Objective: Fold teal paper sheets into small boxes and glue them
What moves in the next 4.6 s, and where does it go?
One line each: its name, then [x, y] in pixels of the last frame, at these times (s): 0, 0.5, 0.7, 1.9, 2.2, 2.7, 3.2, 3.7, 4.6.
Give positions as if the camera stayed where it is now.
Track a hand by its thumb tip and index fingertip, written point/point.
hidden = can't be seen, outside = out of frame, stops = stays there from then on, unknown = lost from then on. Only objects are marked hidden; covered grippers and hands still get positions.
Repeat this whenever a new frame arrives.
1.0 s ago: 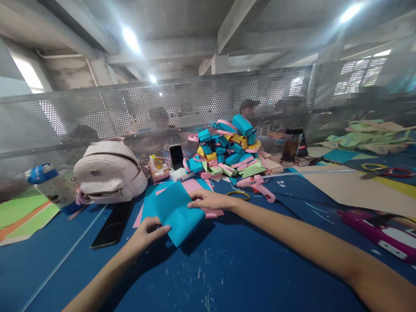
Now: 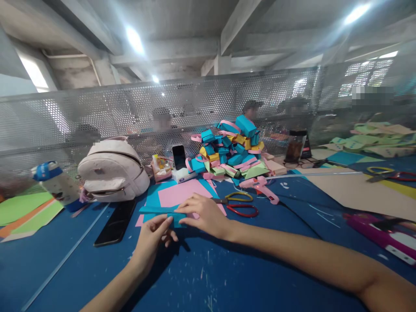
teal paper box: [172, 216] [173, 210] [175, 209] [177, 211] [175, 213] [178, 211] [178, 211] [176, 215] [184, 217]
left hand: [175, 217]/[177, 224] [178, 225]/[173, 205] [177, 222]/[171, 201] [172, 223]/[177, 205] [173, 221]/[164, 195] [176, 225]/[175, 206] [178, 226]/[176, 208] [173, 224]/[174, 208] [174, 225]/[178, 207]
right hand: [178, 224]/[173, 214] [177, 220]/[179, 213] [177, 218]/[178, 214] [183, 214]/[184, 210] [183, 213]/[185, 209] [182, 204]/[186, 202] [181, 204]/[185, 202] [189, 213]/[186, 212] [260, 197]/[260, 197]

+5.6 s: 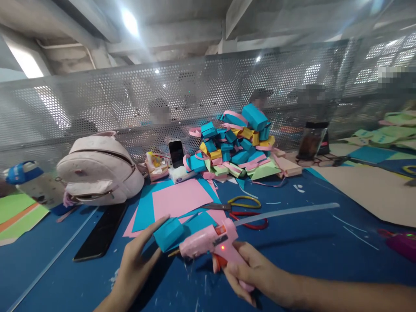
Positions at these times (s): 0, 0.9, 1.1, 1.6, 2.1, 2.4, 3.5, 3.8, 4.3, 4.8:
teal paper box: [176, 232] [173, 236] [173, 236] [173, 235] [171, 234] [170, 232] stops
pink hot glue gun: [218, 242] [216, 241] [217, 242] [218, 242] [219, 238] [221, 236] [226, 232] [225, 236] [228, 233] [225, 236]
left hand: [164, 242]/[166, 219] [169, 245]/[169, 222] [168, 246]/[169, 223] [168, 246]/[168, 223] [164, 243]/[166, 223] [163, 241]/[164, 223] [158, 240]/[159, 223] stops
right hand: [226, 263]/[224, 271] [223, 261]/[223, 272] [223, 261]/[222, 271] [223, 260]/[226, 270] [223, 255]/[229, 269] [225, 253]/[232, 269] [230, 249]/[234, 265] [229, 255]/[231, 265] [229, 251]/[227, 260] [230, 256]/[225, 261]

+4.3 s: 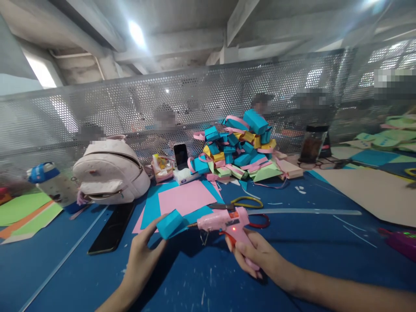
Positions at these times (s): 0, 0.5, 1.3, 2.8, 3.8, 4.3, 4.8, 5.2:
teal paper box: [176, 224] [176, 224] [170, 220] [171, 220] [177, 235] [177, 240] [178, 243] [179, 243]
pink hot glue gun: [231, 224] [229, 226] [237, 220] [271, 193] stops
left hand: [167, 233]/[167, 218] [168, 234]/[167, 217] [169, 233]/[167, 219] [168, 232]/[167, 219] [177, 244]/[178, 227] [173, 249]/[173, 226] [174, 253]/[177, 236] [173, 252]/[179, 238]
right hand: [232, 240]/[230, 250] [233, 244]/[228, 251] [242, 235]/[232, 245] [263, 218]/[256, 208] [194, 233]/[195, 229] [193, 239]/[195, 234] [193, 242]/[194, 237] [194, 242]/[194, 238]

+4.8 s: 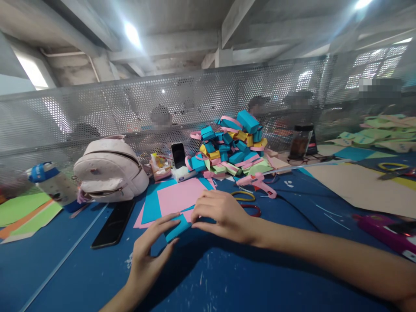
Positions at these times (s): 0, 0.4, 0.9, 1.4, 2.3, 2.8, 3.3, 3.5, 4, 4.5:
left hand: [175, 238]/[178, 223] [174, 238]/[179, 225] [174, 239]/[180, 227] [171, 237]/[172, 232] [171, 238]/[172, 236] [173, 240]/[176, 233] [176, 239]/[178, 227] stops
right hand: [192, 226]/[193, 223] [193, 226]/[193, 223] [193, 225]/[193, 223] [193, 222]/[195, 219] [193, 225]/[194, 222] [193, 230]/[194, 226] [191, 239]/[186, 228] [191, 238]/[186, 231] [192, 239]/[187, 233] [189, 232]/[188, 228]

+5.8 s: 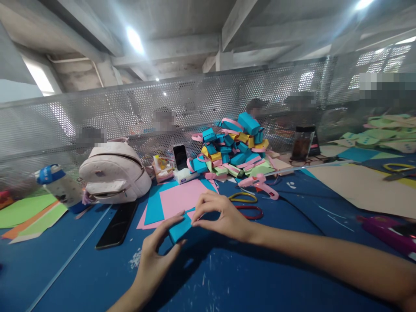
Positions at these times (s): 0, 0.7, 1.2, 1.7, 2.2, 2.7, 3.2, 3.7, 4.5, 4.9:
teal paper box: [182, 230] [183, 230] [183, 230] [183, 231] [184, 235] [183, 233] [185, 235] [185, 238] [185, 236] [185, 239]
left hand: [183, 238]/[182, 218] [186, 241]/[184, 218] [186, 240]/[184, 218] [187, 241]/[184, 219] [189, 247]/[187, 224] [188, 244]/[185, 220] [190, 248]/[187, 223] [191, 247]/[188, 224] [192, 247]/[188, 222] [195, 250]/[191, 225]
right hand: [192, 224]/[193, 224] [193, 228]/[192, 226] [192, 224]/[194, 224] [192, 232]/[193, 231] [194, 233]/[194, 235] [192, 229]/[193, 230] [195, 237]/[195, 239] [192, 230]/[193, 231] [194, 238]/[193, 239] [191, 238]/[192, 238]

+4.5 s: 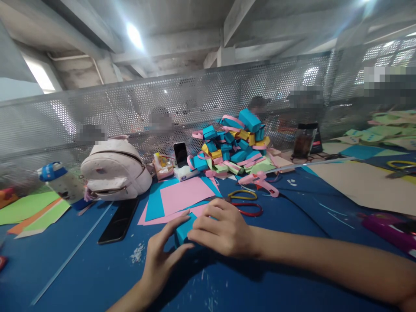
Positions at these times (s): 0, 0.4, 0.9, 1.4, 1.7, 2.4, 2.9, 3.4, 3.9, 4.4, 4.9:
teal paper box: [184, 231] [183, 235] [184, 233] [183, 235] [183, 232] [182, 236] [182, 231] [181, 235] [190, 228] [193, 229] [193, 229]
left hand: [191, 243]/[187, 218] [193, 245]/[190, 221] [193, 245]/[189, 221] [193, 245]/[189, 221] [192, 243]/[188, 219] [192, 242]/[189, 219] [191, 240]/[188, 217] [191, 241]/[189, 218] [185, 233]/[182, 212] stops
right hand: [193, 233]/[191, 235] [189, 233]/[190, 234] [189, 241]/[188, 239] [189, 239]/[189, 237] [188, 240]/[188, 239] [189, 237]/[190, 237] [186, 236]/[187, 235] [187, 241]/[187, 242] [200, 200]/[201, 207] [192, 204]/[193, 210] [191, 209]/[191, 208]

